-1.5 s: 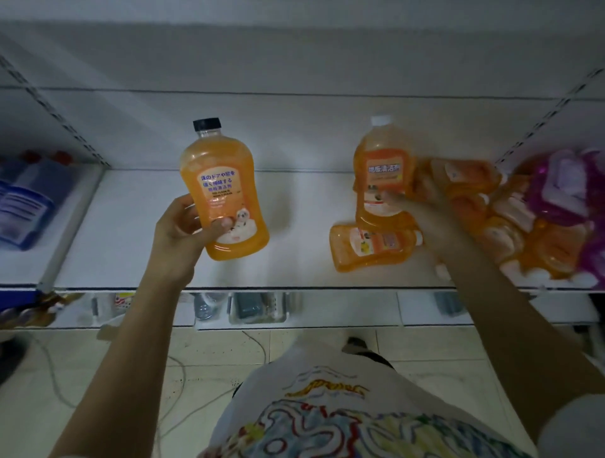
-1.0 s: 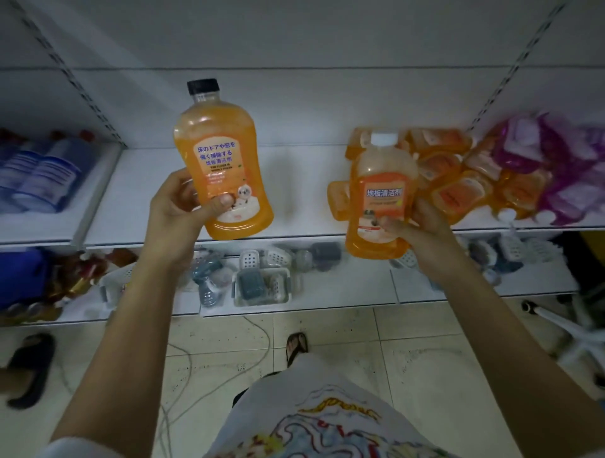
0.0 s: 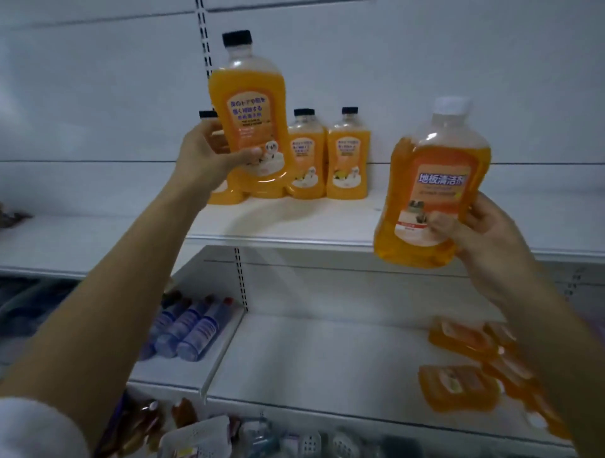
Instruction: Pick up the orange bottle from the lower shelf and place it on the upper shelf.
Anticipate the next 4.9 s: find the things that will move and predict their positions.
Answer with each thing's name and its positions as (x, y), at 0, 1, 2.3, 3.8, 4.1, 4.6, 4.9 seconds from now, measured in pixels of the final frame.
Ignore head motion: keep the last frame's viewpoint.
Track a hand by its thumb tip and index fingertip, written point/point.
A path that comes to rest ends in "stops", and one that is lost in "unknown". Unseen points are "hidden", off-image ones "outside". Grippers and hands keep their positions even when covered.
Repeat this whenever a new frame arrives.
orange bottle with black cap: (251, 118) (261, 159) (261, 171) stops
orange bottle with white cap: (432, 192) (391, 164) (490, 155) hidden hidden hidden hidden
left hand: (262, 146)/(240, 122) (259, 176)/(236, 142) (446, 209)/(437, 205) (455, 375)/(450, 343) (418, 442)/(417, 422) (456, 398)/(450, 387) (464, 378)/(445, 358)
right hand: (433, 217)/(435, 186) (382, 174)/(384, 158) (496, 164)/(495, 156) (578, 422)/(558, 381) outside (601, 446)/(588, 419) (580, 411)/(568, 380)

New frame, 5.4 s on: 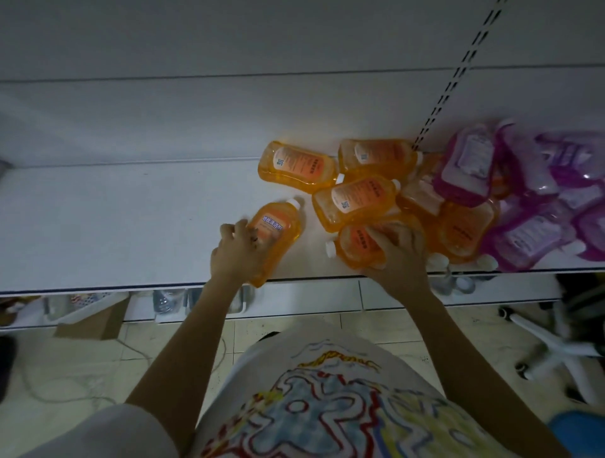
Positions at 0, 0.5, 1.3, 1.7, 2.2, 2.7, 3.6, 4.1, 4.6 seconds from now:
orange bottle with white cap: (271, 236) (275, 245) (245, 229) (178, 268) hidden hidden hidden hidden hidden
orange bottle with white cap: (373, 242) (369, 249) (353, 232) (320, 264) hidden hidden outside hidden hidden
left hand: (274, 234)/(245, 223) (284, 236)/(275, 240) (252, 240)/(234, 223) (183, 294)/(152, 250) unknown
right hand: (354, 269)/(372, 231) (372, 283)/(377, 236) (348, 249)/(347, 218) (306, 302)/(315, 247) unknown

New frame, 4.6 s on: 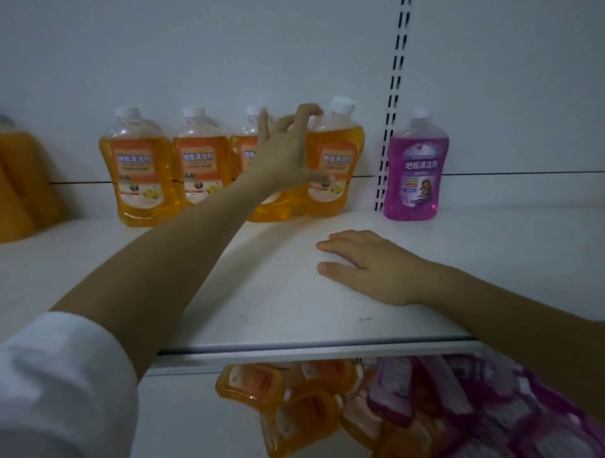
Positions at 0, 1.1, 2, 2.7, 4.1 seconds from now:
orange bottle with white cap: (331, 162) (317, 170) stops
orange bottle with white cap: (251, 383) (251, 383) (251, 383) (256, 381) (227, 453)
orange bottle with white cap: (301, 421) (301, 421) (301, 421) (301, 421) (303, 445)
left hand: (337, 175)/(319, 114) (159, 335)/(165, 297) outside (241, 395)/(247, 366) (234, 443)/(225, 451)
right hand: (317, 264)/(310, 238) (342, 387)/(339, 345) outside (309, 455)/(305, 439) (282, 457)/(317, 434)

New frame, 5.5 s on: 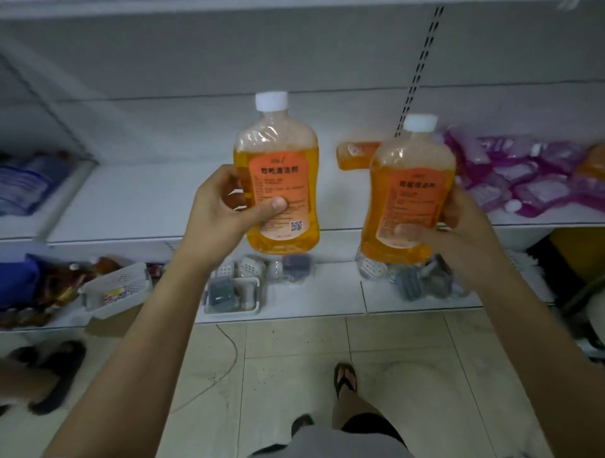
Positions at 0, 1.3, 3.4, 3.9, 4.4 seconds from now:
orange bottle with white cap: (277, 179) outside hidden outside outside
orange bottle with white cap: (408, 195) outside outside outside outside
left hand: (282, 200)/(265, 177) outside unknown
right hand: (398, 231)/(409, 191) outside outside outside outside

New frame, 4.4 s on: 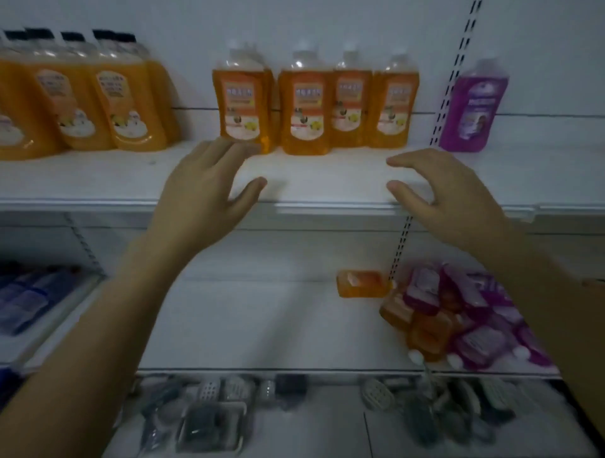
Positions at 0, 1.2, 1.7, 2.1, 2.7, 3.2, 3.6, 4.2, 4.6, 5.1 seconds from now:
orange bottle with white cap: (364, 283) (364, 283) (368, 286) (368, 291) (349, 315) (343, 320) (321, 315) (335, 306) (330, 303) (339, 372)
orange bottle with white cap: (431, 333) (431, 333) (430, 340) (426, 341) (408, 343) (398, 332) (403, 332) (420, 304) (431, 313) (484, 418)
left hand: (261, 175)/(255, 145) (358, 346)/(356, 334) (362, 294)/(361, 272) (357, 301)/(357, 278) (355, 317)/(334, 305) (369, 333)/(336, 304) (326, 308)/(315, 305) (339, 306)/(338, 305) (332, 308)/(335, 301) (349, 390)/(345, 373)
right hand: (387, 180)/(385, 158) (460, 399)/(453, 394) (432, 364)/(422, 329) (419, 362)/(420, 337) (411, 361)/(407, 324) (395, 344)/(407, 322) (396, 340)/(402, 327) (415, 310)/(412, 303) (430, 324)/(425, 314) (483, 428)/(464, 404)

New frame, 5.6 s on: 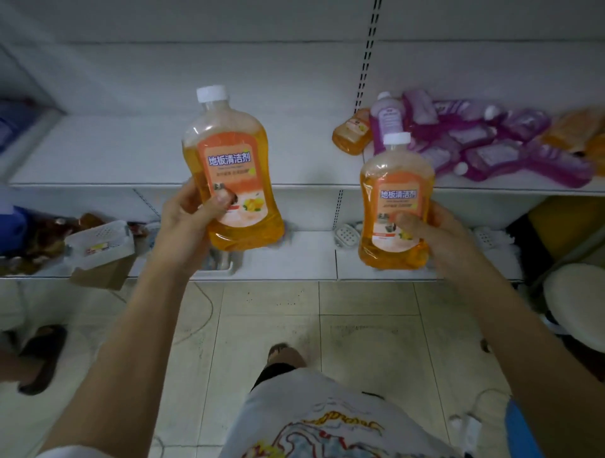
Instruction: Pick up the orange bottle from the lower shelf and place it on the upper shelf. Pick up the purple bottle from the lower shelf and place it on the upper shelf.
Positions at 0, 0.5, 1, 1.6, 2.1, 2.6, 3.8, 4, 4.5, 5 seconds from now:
orange bottle with white cap: (233, 175) outside outside outside outside outside outside outside hidden hidden
orange bottle with white cap: (396, 206) outside outside outside outside outside outside outside hidden hidden
left hand: (234, 192)/(232, 174) outside outside outside unknown
right hand: (395, 220)/(391, 201) outside outside outside outside outside outside (406, 80)/(412, 60) (418, 218)/(421, 200) (428, 166)/(429, 153)

